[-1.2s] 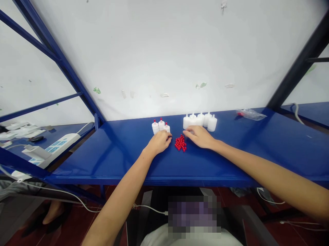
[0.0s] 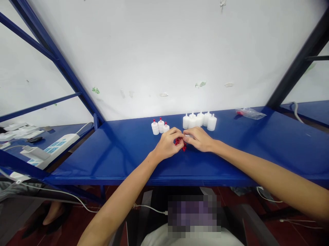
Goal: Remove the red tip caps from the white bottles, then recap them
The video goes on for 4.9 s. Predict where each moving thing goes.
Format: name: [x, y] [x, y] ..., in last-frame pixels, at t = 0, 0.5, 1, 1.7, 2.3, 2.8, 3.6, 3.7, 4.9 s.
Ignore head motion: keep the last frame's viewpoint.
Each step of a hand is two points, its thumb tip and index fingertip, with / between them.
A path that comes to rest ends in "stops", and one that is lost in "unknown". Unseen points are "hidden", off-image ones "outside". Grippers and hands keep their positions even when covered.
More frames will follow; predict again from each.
left hand: [182, 139]/[185, 140] [184, 140]/[190, 138] [167, 121]/[165, 122] [165, 122]/[166, 122] [167, 123]/[166, 123] [177, 133]/[185, 133] [187, 131]/[190, 130] [187, 131]/[190, 130] [153, 110]/[151, 112]
right hand: [182, 138]/[187, 142] [184, 139]/[188, 145] [187, 130]/[183, 130] [190, 123]/[191, 133] [187, 126]/[186, 133] [187, 126]/[185, 133] [187, 130]/[189, 137] [187, 130]/[188, 137] [185, 128]/[186, 135]

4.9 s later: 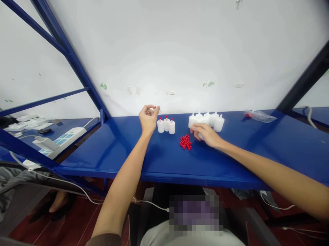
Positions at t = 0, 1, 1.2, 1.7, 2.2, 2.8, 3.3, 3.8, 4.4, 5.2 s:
white plastic bottle: [200, 135] [201, 131] hidden hidden hidden [199, 134] [199, 135] [198, 136] [183, 125] [167, 115]
left hand: [160, 107]/[158, 109] [182, 136]/[185, 136] [180, 139]/[185, 137] [180, 139]/[184, 139] [181, 140]/[185, 139] [180, 139]/[184, 139] [185, 134]/[187, 134] [191, 134]/[194, 134] [198, 135]/[199, 135] [165, 112]/[166, 113]
right hand: [192, 127]/[193, 134] [196, 126]/[200, 133] [197, 127]/[198, 130] [195, 128]/[195, 132] [193, 129]/[194, 134] [195, 129]/[194, 136] [195, 128]/[192, 133] [193, 132]/[192, 134] [195, 132]/[193, 135] [195, 131]/[196, 128]

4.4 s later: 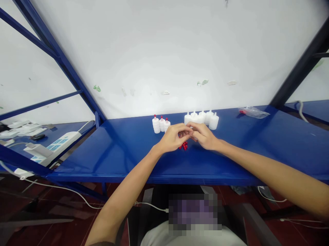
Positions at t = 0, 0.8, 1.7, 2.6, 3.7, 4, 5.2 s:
white plastic bottle: [177, 126] [162, 115] hidden hidden hidden hidden hidden
white plastic bottle: hidden hidden [194, 131] [193, 135] [167, 116] [166, 120] [164, 125]
white plastic bottle: [213, 122] [213, 122] [213, 122] [213, 122] [213, 122] [214, 122] [194, 131]
left hand: [192, 135]/[194, 135] [159, 113]/[161, 113] [191, 128]/[194, 124] [194, 134]/[194, 127] [166, 111]/[165, 112] [168, 115]/[168, 115] [164, 115]/[165, 115]
right hand: [189, 132]/[187, 135] [190, 130]/[190, 127] [191, 123]/[189, 134] [188, 132]/[196, 142] [213, 106]/[214, 111] [215, 109]/[220, 109] [191, 134]/[189, 136]

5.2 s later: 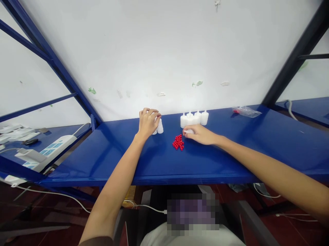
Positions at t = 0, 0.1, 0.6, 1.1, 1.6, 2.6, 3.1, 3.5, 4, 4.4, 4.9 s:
white plastic bottle: [189, 132] [189, 131] [190, 131] [189, 131] [189, 131] [188, 132] [187, 132] [185, 133] [176, 135] [169, 136] [160, 137]
small red tip cap: hidden hidden hidden hidden hidden hidden [177, 133] [180, 131] [172, 132] [166, 132] [158, 133]
left hand: [160, 116]/[161, 116] [161, 116]/[161, 114] [174, 134]/[181, 132] [172, 136]/[184, 135] [171, 138]/[186, 137] [175, 138]/[179, 140] [176, 134]/[179, 134] [178, 132]/[181, 131] [181, 132]/[184, 130] [182, 133]/[185, 132] [157, 136]/[161, 135]
right hand: [187, 134]/[185, 136] [186, 134]/[184, 136] [187, 133]/[185, 134] [186, 134]/[184, 135] [185, 133]/[184, 135] [185, 134]/[183, 136] [183, 134]/[183, 136] [182, 136]/[182, 135] [179, 130]/[182, 136] [179, 130]/[181, 137] [182, 129]/[183, 136]

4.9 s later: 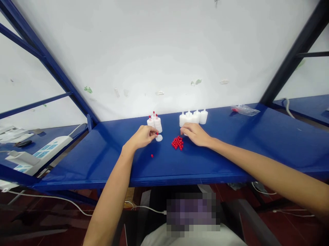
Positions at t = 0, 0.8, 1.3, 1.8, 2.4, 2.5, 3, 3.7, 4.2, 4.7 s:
left hand: [156, 136]/[160, 135] [171, 128]/[173, 125] [169, 129]/[171, 126] [153, 128]/[158, 130] [155, 132]/[160, 131] [155, 131]/[160, 128] [174, 131]/[177, 128] [175, 135]/[179, 129] [156, 125]/[154, 125] [156, 129]/[157, 126]
right hand: [181, 129]/[182, 136] [169, 126]/[176, 134] [169, 126]/[172, 133] [175, 129]/[176, 130] [180, 129]/[177, 131] [180, 126]/[178, 132] [174, 131]/[173, 129] [175, 132]/[170, 127] [175, 125]/[174, 126] [180, 126]/[177, 124]

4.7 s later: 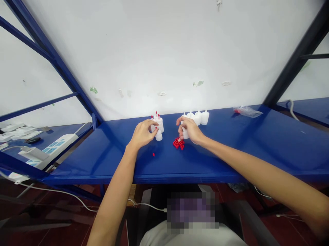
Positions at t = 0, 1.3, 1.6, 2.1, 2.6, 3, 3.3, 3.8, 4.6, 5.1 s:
white plastic bottle: [185, 133] hidden hidden hidden [181, 122] [182, 123] [182, 124] [179, 126] [177, 129] [175, 131]
left hand: [158, 129]/[159, 126] [174, 136]/[177, 135] [176, 138]/[177, 138] [157, 123]/[155, 124] [169, 137]/[170, 137] [171, 139]/[179, 134] [170, 138]/[180, 135] [169, 137]/[174, 137] [170, 130]/[171, 128] [170, 130]/[170, 129]
right hand: [182, 126]/[179, 124] [173, 135]/[179, 140] [170, 136]/[174, 142] [171, 131]/[175, 137] [180, 124]/[177, 124] [178, 122]/[175, 122] [177, 122]/[175, 124] [176, 125]/[176, 131] [174, 127]/[172, 132] [172, 130]/[167, 131]

